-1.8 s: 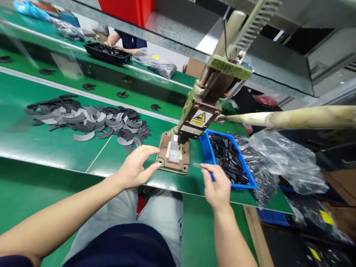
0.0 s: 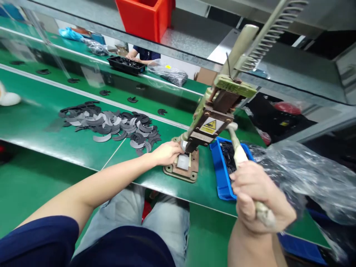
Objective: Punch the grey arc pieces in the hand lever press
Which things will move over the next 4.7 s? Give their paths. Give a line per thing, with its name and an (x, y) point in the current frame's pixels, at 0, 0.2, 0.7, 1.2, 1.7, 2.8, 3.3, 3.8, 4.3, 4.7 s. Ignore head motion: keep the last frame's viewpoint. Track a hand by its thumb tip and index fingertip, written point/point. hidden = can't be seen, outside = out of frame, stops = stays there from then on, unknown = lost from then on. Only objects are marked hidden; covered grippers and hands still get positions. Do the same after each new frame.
grey arc piece: hidden hidden hidden (147, 134) (163, 138) (182, 151) (181, 155) stops
left hand: (181, 153)/(186, 155) (173, 152)/(178, 151) (142, 141)/(145, 132) (138, 139)/(147, 137) (166, 139)/(159, 140) (187, 154)/(186, 150) (187, 153)/(184, 151) (189, 150)/(186, 152) (135, 142)/(138, 138) (136, 147)/(142, 142)
right hand: (236, 192)/(235, 199) (232, 193)/(229, 199) (234, 193)/(231, 199) (236, 194)/(232, 200) (237, 195)/(232, 200) (241, 195)/(234, 201) (238, 195)/(232, 201) (233, 192)/(232, 200) (231, 198)/(234, 198) (232, 197)/(236, 200)

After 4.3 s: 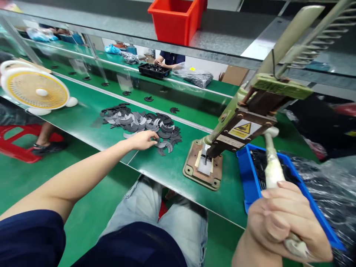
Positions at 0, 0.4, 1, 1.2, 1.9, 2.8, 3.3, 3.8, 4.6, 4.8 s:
cream press lever handle: (274, 173) (273, 172) (272, 171) (272, 171) (271, 171) (272, 171) outside stops
black plastic clip: (206, 157) (206, 157) (206, 157) (206, 157) (206, 157) (206, 157) (203, 157) (192, 179) (191, 181) (191, 185)
grey arc piece: (206, 159) (206, 159) (206, 159) (206, 159) (206, 159) (206, 159) (203, 157) (191, 182) (192, 182) (193, 187)
grey arc piece: (161, 145) (162, 144) (176, 148) (185, 155) (200, 157) (199, 158) (194, 156) (178, 175) (185, 176) (186, 183)
left hand: (157, 142)/(159, 139) (157, 148)/(162, 143) (173, 148)/(178, 149) (182, 158)/(188, 156) (205, 156)/(200, 154) (204, 157)/(200, 154) (204, 155)/(196, 154) (196, 176)/(187, 173) (192, 180)/(181, 181) (194, 180)/(178, 185)
right hand: (270, 219)/(272, 221) (270, 219)/(274, 223) (275, 215)/(272, 222) (274, 215)/(273, 222) (280, 218)/(272, 224) (289, 219)/(280, 228) outside unknown

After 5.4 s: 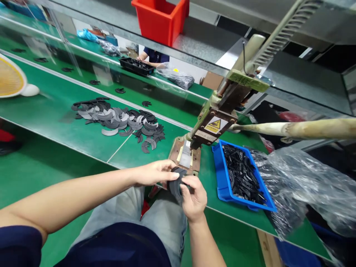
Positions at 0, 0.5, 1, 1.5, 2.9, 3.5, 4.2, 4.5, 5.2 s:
cream press lever handle: (292, 131) (292, 131) (292, 131) (292, 131) (292, 131) (292, 130) (236, 155) stops
black plastic clip: (181, 182) (177, 113) stops
grey arc piece: (180, 184) (177, 113) (174, 111) stops
grey arc piece: (175, 183) (177, 113) (174, 111) stops
black plastic clip: hidden hidden hidden hidden (174, 189) (188, 152) stops
left hand: (180, 177)/(175, 174) (174, 119)/(173, 118) (157, 147)/(158, 142) (155, 159)/(156, 152) (176, 197)/(173, 190) (185, 151)/(186, 153) (166, 138)/(169, 138) (151, 142)/(155, 138) (157, 143)/(159, 142)
right hand: (182, 185)/(182, 180) (218, 191)/(219, 184) (236, 183)/(240, 177) (251, 179)/(250, 177) (177, 189)/(176, 188) (319, 121)/(317, 123) (234, 185)/(229, 191) stops

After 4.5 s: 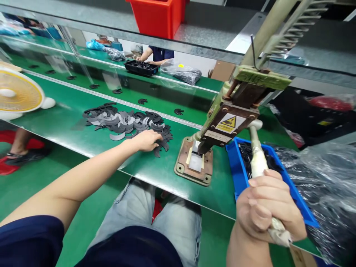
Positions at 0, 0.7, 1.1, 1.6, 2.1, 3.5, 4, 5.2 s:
grey arc piece: (162, 144) (168, 147) (180, 145) (194, 150) (193, 156) (196, 155) stops
grey arc piece: hidden hidden hidden hidden hidden (159, 153) (158, 151) (179, 144)
left hand: (158, 145)/(162, 141) (164, 146)/(166, 144) (185, 148)/(185, 147) (199, 153)/(191, 149) (199, 155)/(195, 151) (189, 142)/(189, 141) (163, 155)/(159, 147) (182, 150)/(177, 151)

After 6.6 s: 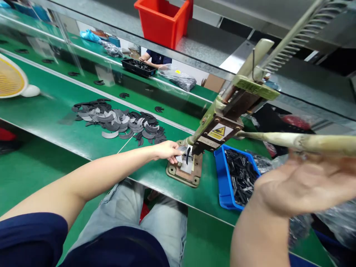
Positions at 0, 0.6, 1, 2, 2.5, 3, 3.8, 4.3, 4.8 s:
black plastic clip: (187, 155) (185, 189) (180, 189) (179, 166) (186, 119) (174, 117) stops
grey arc piece: (187, 155) (184, 192) (178, 189) (177, 166) (186, 119) (174, 117) stops
grey arc piece: (180, 155) (173, 187) (170, 186) (178, 168) (186, 119) (174, 117) stops
black plastic clip: hidden hidden hidden hidden hidden hidden hidden (244, 185) (230, 178)
left hand: (187, 154)/(178, 154) (187, 184)/(177, 180) (181, 178)/(173, 176) (176, 165)/(170, 166) (179, 123)/(179, 119) (149, 142)/(151, 136) (162, 149)/(162, 143) (158, 149)/(157, 143) (163, 158)/(164, 152)
right hand: (316, 165)/(352, 155) (182, 182)/(184, 183) (183, 188)/(183, 182) (198, 189)/(201, 180) (210, 189)/(208, 185) (230, 192)/(233, 187) (245, 192)/(251, 188) (242, 184)/(243, 183) (232, 180)/(232, 177)

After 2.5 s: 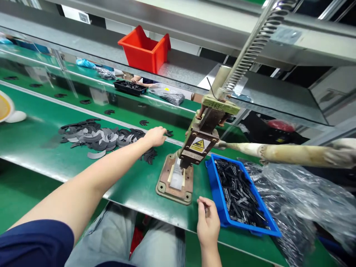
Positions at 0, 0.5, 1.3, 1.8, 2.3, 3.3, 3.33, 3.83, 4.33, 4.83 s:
cream press lever handle: (273, 153) (273, 153) (273, 153) (273, 153) (273, 153) (273, 153) (273, 153) (273, 153) (243, 165) (224, 173)
black plastic clip: (169, 133) (151, 134) stops
grey arc piece: (169, 133) (151, 134) stops
grey arc piece: (169, 133) (151, 134) stops
black plastic clip: hidden hidden hidden (236, 196) (215, 190) (154, 209) (154, 210) (173, 171) stops
left hand: (166, 136)/(167, 133) (136, 158)/(138, 152) (150, 165)/(150, 158) (146, 165)/(145, 159) (149, 175)/(150, 168) (157, 216)/(161, 210) (157, 215)/(161, 210) (170, 169)/(173, 169) (171, 171)/(176, 172) (144, 158)/(146, 154)
right hand: (201, 204)/(200, 200) (220, 206)/(224, 199) (236, 204)/(243, 198) (234, 195)/(236, 193) (219, 192)/(220, 188) (167, 209)/(166, 210) (167, 209)/(166, 209) unknown

